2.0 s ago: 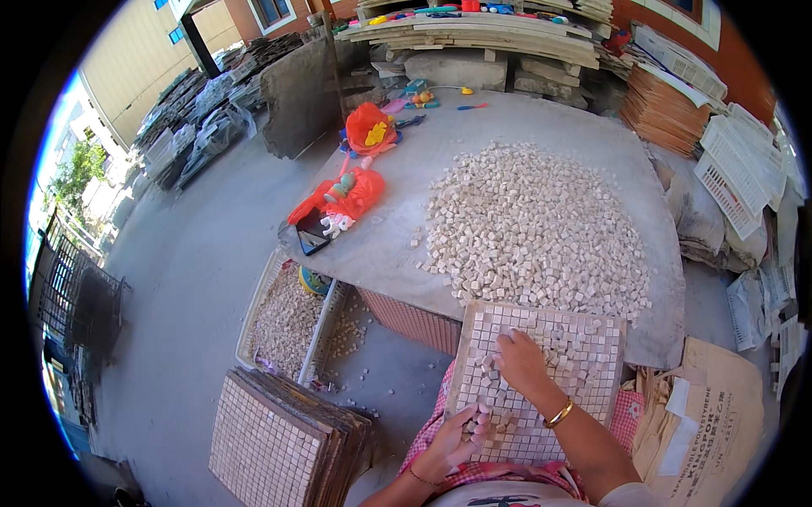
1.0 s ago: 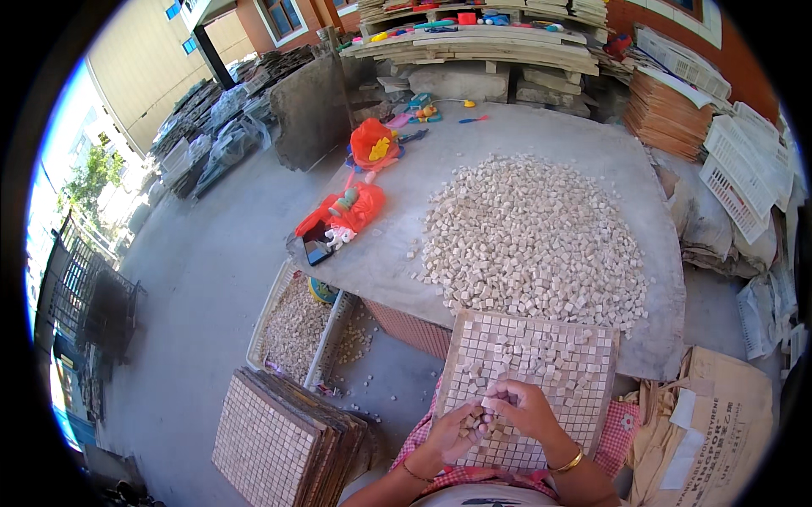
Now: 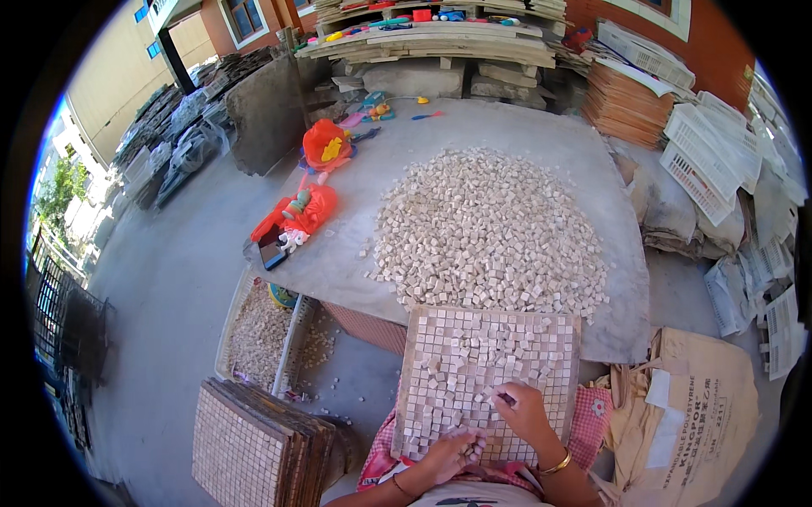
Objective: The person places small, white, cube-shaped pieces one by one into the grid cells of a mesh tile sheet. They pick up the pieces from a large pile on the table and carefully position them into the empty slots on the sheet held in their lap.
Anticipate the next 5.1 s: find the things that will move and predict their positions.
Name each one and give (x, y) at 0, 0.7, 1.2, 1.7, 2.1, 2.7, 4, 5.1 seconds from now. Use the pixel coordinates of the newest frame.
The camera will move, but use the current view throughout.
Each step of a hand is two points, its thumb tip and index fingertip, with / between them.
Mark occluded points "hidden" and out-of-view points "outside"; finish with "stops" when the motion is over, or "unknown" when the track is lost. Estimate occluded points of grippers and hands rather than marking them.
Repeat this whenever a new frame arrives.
left hand: (472, 434)/(483, 436) (476, 416)/(486, 418) (227, 352)/(253, 348) (421, 348)/(410, 320) (450, 340)/(453, 329) (439, 341)/(442, 333) (452, 352)/(453, 346) (467, 342)/(460, 341)
right hand: (495, 401)/(496, 396) (491, 384)/(495, 382) (539, 400)/(542, 387) (521, 427)/(527, 424) (516, 436)/(521, 433) (516, 429)/(521, 424) (488, 350)/(488, 347) (499, 369)/(497, 367)

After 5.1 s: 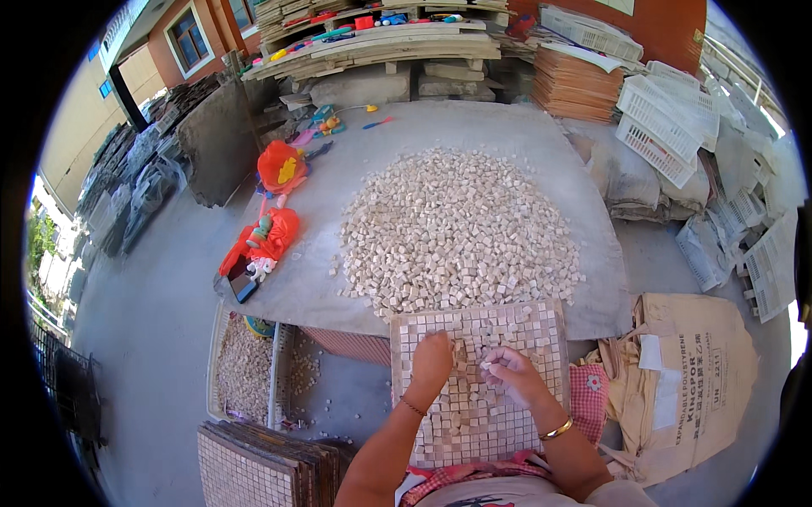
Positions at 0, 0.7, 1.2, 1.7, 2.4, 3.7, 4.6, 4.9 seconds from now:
left hand: (451, 344)/(444, 344) (433, 376)/(437, 369) (436, 383)/(440, 382) (426, 377)/(428, 374) (419, 357)/(420, 356) (419, 368)/(417, 365) (436, 332)/(434, 328) (428, 345)/(426, 342)
right hand: (488, 365)/(486, 363) (470, 373)/(470, 359) (471, 373)/(470, 369) (469, 367)/(471, 366) (473, 364)/(473, 365) (518, 410)/(518, 410) (515, 421)/(510, 417) (511, 422)/(506, 418)

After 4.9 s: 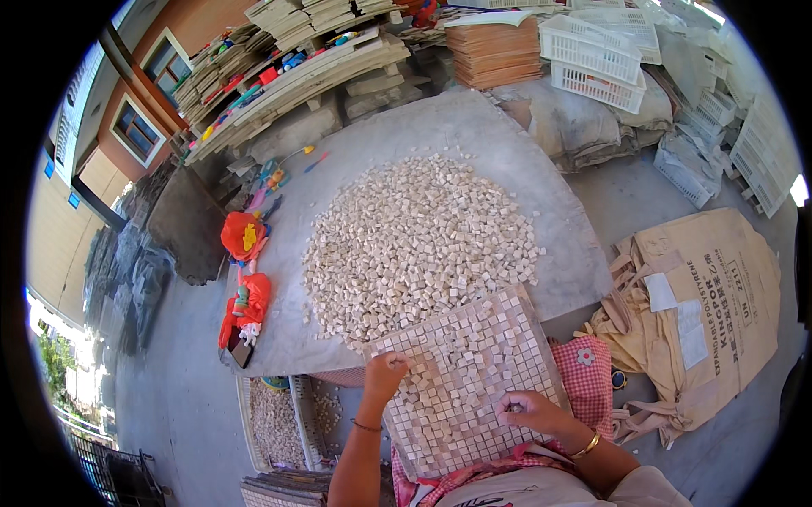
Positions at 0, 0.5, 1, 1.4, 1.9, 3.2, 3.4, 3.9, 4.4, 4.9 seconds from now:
left hand: (406, 362)/(404, 359) (411, 365)/(406, 361) (402, 345)/(398, 336) (393, 331)/(395, 333) (421, 336)/(419, 328) (411, 346)/(412, 344) (391, 354)/(396, 355) (432, 353)/(433, 353) (442, 361)/(437, 359) (447, 372)/(444, 362)

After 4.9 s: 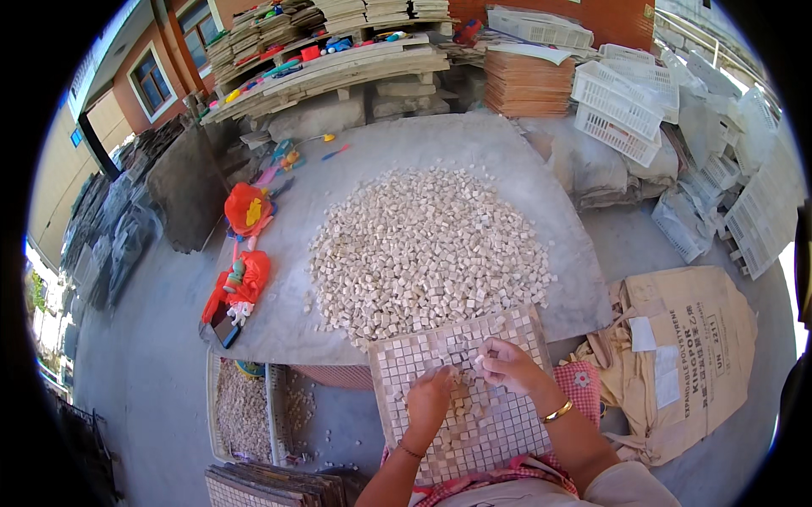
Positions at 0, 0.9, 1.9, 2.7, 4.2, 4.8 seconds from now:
small white stone cube: (480, 361) (502, 379) hidden hidden hidden hidden
left hand: (450, 381)/(448, 371) (442, 400)/(447, 401) (466, 433)/(473, 435) (460, 433)/(472, 437) (366, 408)/(349, 388) (456, 405)/(453, 398)
right hand: (481, 361)/(478, 362) (492, 380)/(488, 384) (467, 409)/(470, 404) (481, 420)/(474, 416) (519, 417)/(514, 410) (510, 415)/(508, 409)

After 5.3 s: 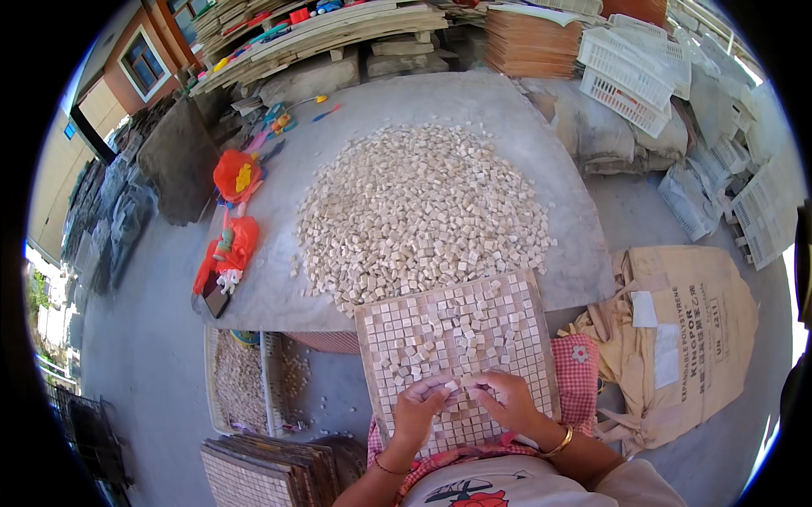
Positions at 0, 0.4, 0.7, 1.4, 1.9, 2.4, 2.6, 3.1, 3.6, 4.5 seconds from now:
left hand: (446, 389)/(449, 377) (409, 398)/(411, 392) (404, 406)/(409, 400) (434, 378)/(433, 376) (434, 377)/(434, 373) (457, 348)/(455, 343) (444, 324)/(441, 317) (430, 332)/(430, 322) (413, 331)/(411, 319) (422, 308)/(426, 302)
right hand: (474, 392)/(470, 385) (456, 375)/(461, 373) (455, 377)/(458, 376) (466, 385)/(467, 380) (467, 353)/(467, 339) (515, 360)/(512, 357) (511, 375)/(508, 370) (505, 378)/(501, 374) (513, 378)/(509, 375) (518, 378)/(512, 376)

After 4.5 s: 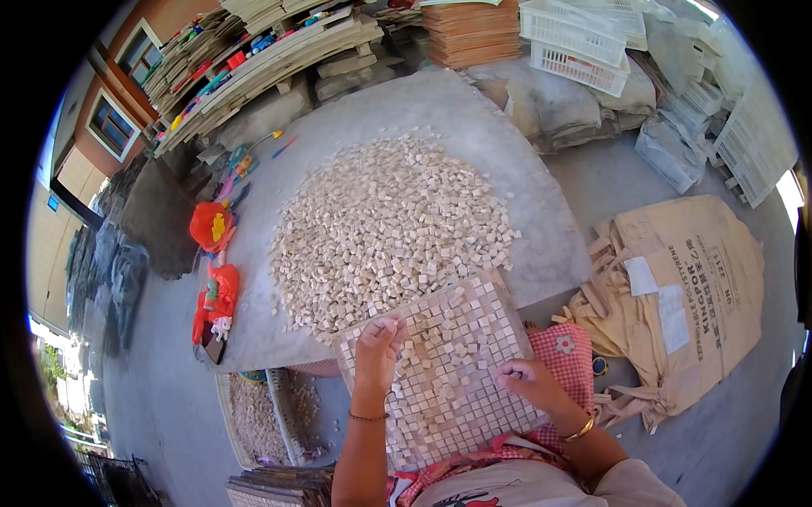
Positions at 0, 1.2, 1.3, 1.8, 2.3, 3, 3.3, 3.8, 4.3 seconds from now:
handful of small stone tiles: hidden (446, 387) (452, 399) (449, 429) (445, 430) (450, 429) (449, 429) (448, 428) (457, 425)
left hand: (391, 327)/(393, 321) (436, 375)/(443, 371) (447, 384)/(456, 380) (443, 412)/(454, 416) (439, 410)/(452, 415) (445, 413)/(455, 416) (444, 413)/(455, 417) (440, 413)/(455, 414) (444, 411)/(462, 408)
right hand: (500, 381)/(495, 379) (481, 386)/(477, 377) (465, 396)/(459, 383) (425, 321)/(429, 312) (429, 318)/(429, 312) (432, 309)/(432, 305) (442, 312)/(445, 305) (444, 310)/(452, 304) (446, 323)/(444, 311)

